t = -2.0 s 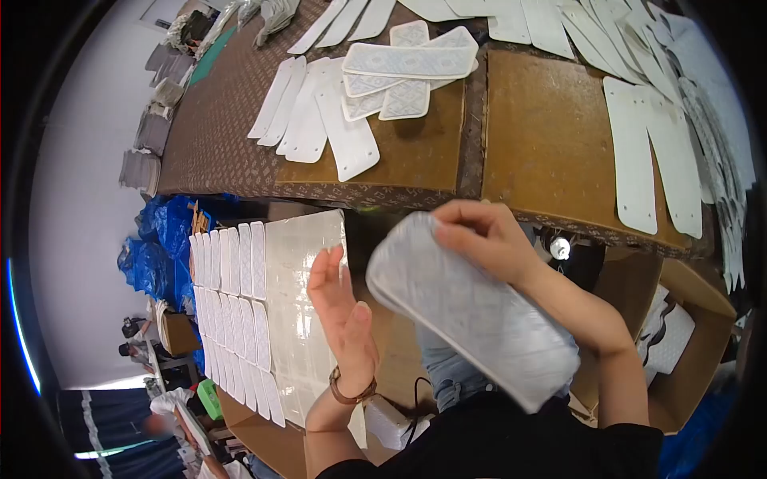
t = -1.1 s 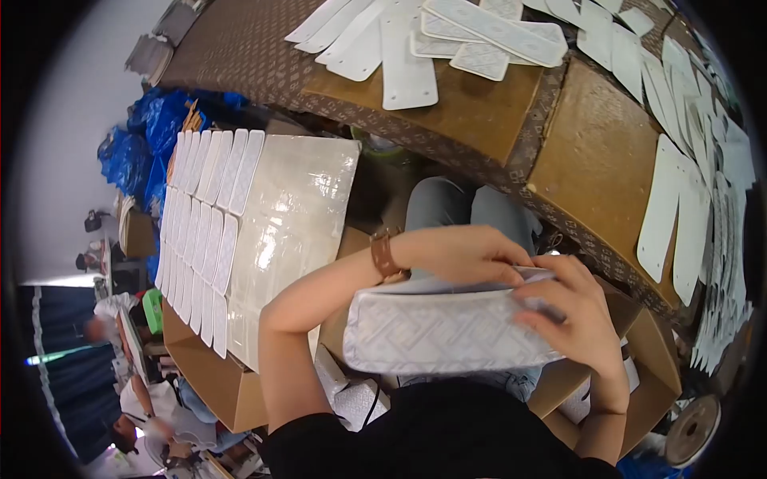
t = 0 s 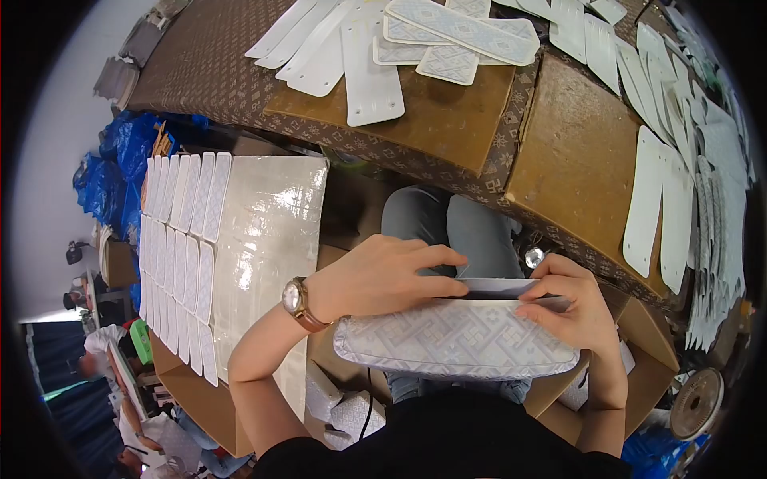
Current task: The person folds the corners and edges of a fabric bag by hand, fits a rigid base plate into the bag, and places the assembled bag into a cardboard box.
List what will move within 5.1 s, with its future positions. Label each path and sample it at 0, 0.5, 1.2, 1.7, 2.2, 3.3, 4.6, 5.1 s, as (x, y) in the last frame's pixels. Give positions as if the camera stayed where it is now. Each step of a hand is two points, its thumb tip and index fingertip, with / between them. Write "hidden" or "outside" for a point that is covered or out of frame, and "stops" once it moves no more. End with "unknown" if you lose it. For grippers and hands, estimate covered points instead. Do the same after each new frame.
silver patterned fabric bag: (458, 334) (463, 321) (474, 323) (484, 326) (487, 333) (492, 335) (522, 406) (528, 421)
left hand: (433, 299)/(463, 293) (374, 215)/(370, 178) (411, 308)/(431, 273) (418, 313)/(430, 290) (414, 326)/(421, 307) (463, 320)/(463, 303) (517, 413)/(547, 364) (529, 427)/(558, 392)
right hand: (523, 315)/(530, 300) (529, 323)/(533, 293) (547, 328)/(557, 298) (551, 319)/(562, 294) (549, 321)/(553, 292) (541, 323)/(544, 294) (566, 399)/(573, 369) (567, 419)/(573, 395)

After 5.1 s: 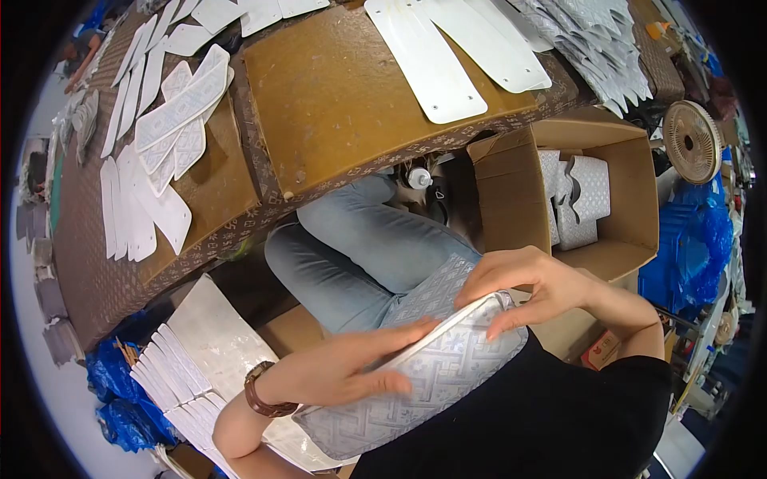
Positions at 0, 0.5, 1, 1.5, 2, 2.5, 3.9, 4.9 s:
silver patterned fabric bag: (422, 371) (420, 362) (411, 365) (399, 375) (379, 388) (361, 398) (338, 414) (345, 372)
left hand: (415, 382)/(441, 320) (453, 317)/(452, 313) (436, 337)/(447, 331) (402, 363)/(419, 354) (365, 387)/(381, 388) (340, 401)/(357, 403) (300, 430)/(311, 417) (347, 355)/(333, 308)
right hand: (490, 331)/(470, 306) (477, 300)/(477, 302) (470, 312)/(478, 307) (438, 335)/(452, 319) (392, 364)/(401, 346) (363, 380)/(368, 369) (317, 409)/(317, 399) (385, 297)/(356, 261)

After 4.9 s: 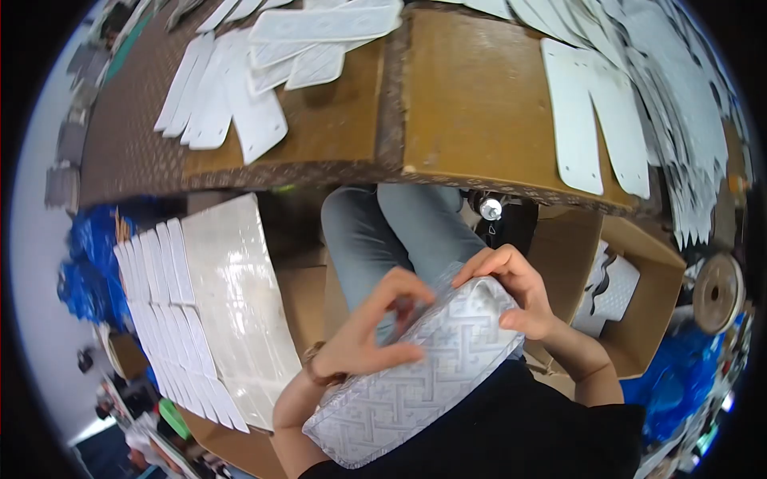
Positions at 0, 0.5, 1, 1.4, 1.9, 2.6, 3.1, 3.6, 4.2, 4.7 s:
silver patterned fabric bag: (419, 371) (475, 362) (488, 358) (485, 356) (480, 358) (473, 359) (470, 359) (466, 360) stops
left hand: (423, 354)/(429, 304) (505, 338)/(525, 303) (503, 335)/(530, 306) (502, 335)/(528, 309) (496, 338)/(521, 310) (488, 340)/(512, 309) (490, 338)/(510, 309) (487, 341)/(509, 316) (487, 344)/(507, 321) (484, 347)/(506, 327)
right hand: (507, 320)/(476, 272) (540, 311)/(531, 301) (537, 314)/(529, 306) (534, 314)/(526, 308) (532, 316)/(523, 315) (527, 320)/(519, 313) (521, 323)/(528, 314) (522, 318)/(517, 317) (516, 323)/(516, 326) (519, 331)/(516, 330)

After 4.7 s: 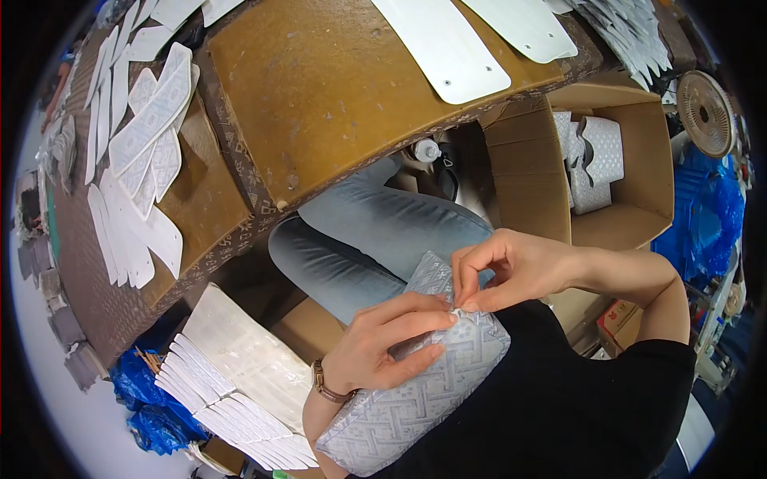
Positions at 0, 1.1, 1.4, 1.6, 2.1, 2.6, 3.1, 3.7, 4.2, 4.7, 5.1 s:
silver patterned fabric bag: (417, 382) (355, 376) (348, 369) (348, 367) (349, 360) (350, 355) stops
left hand: (438, 351)/(451, 322) (351, 336)/(339, 294) (345, 317)/(338, 284) (341, 312)/(333, 281) (343, 299)/(342, 271) (355, 294)/(342, 269) (364, 291)/(346, 266) (367, 295)/(346, 261) (353, 297)/(337, 261) (356, 297)/(339, 267) (351, 298)/(334, 268)
right hand: (471, 316)/(469, 315) (380, 295)/(358, 301) (376, 281)/(354, 294) (373, 278)/(354, 289) (374, 271)/(356, 286) (377, 263)/(359, 279) (372, 268)/(353, 275) (372, 268)/(353, 276) (371, 262)/(357, 278) stops

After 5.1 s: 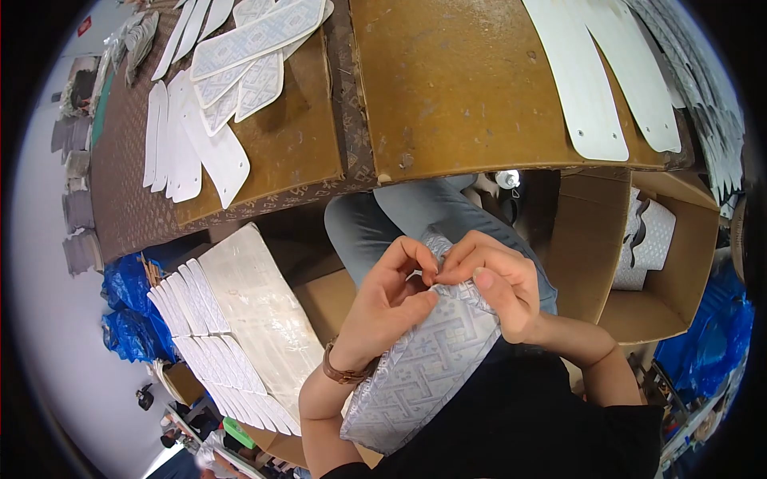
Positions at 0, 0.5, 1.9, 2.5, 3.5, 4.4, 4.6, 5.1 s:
silver patterned fabric bag: (423, 357) (421, 356) (368, 375) (425, 388) (423, 376) (428, 374) (430, 372) (430, 367)
left hand: (436, 303)/(430, 267) (437, 296)/(430, 263) (222, 399)/(265, 340) (337, 412)/(339, 309) (339, 394)/(354, 327) (350, 393)/(368, 336) (352, 390)/(370, 335) (350, 384)/(370, 337)
right hand: (481, 277)/(451, 286) (484, 275)/(452, 283) (534, 305)/(516, 310) (397, 323)/(369, 305) (377, 336)/(360, 331) (382, 335)/(385, 329) stops

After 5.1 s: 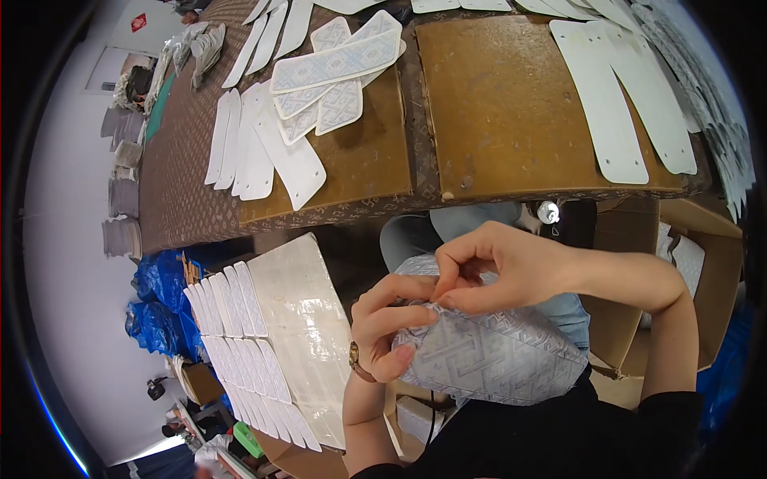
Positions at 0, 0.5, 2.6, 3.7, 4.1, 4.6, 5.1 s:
silver patterned fabric bag: (484, 341) (465, 347) (462, 359) (431, 342) (436, 343) (430, 343) (423, 336)
left hand: (413, 354)/(435, 313) (402, 353)/(411, 315) (425, 342)/(416, 307) (405, 348)/(388, 306) (414, 347)/(401, 308) (416, 349)/(403, 313) (412, 351)/(390, 304)
right hand: (451, 312)/(450, 310) (458, 333)/(433, 317) unknown

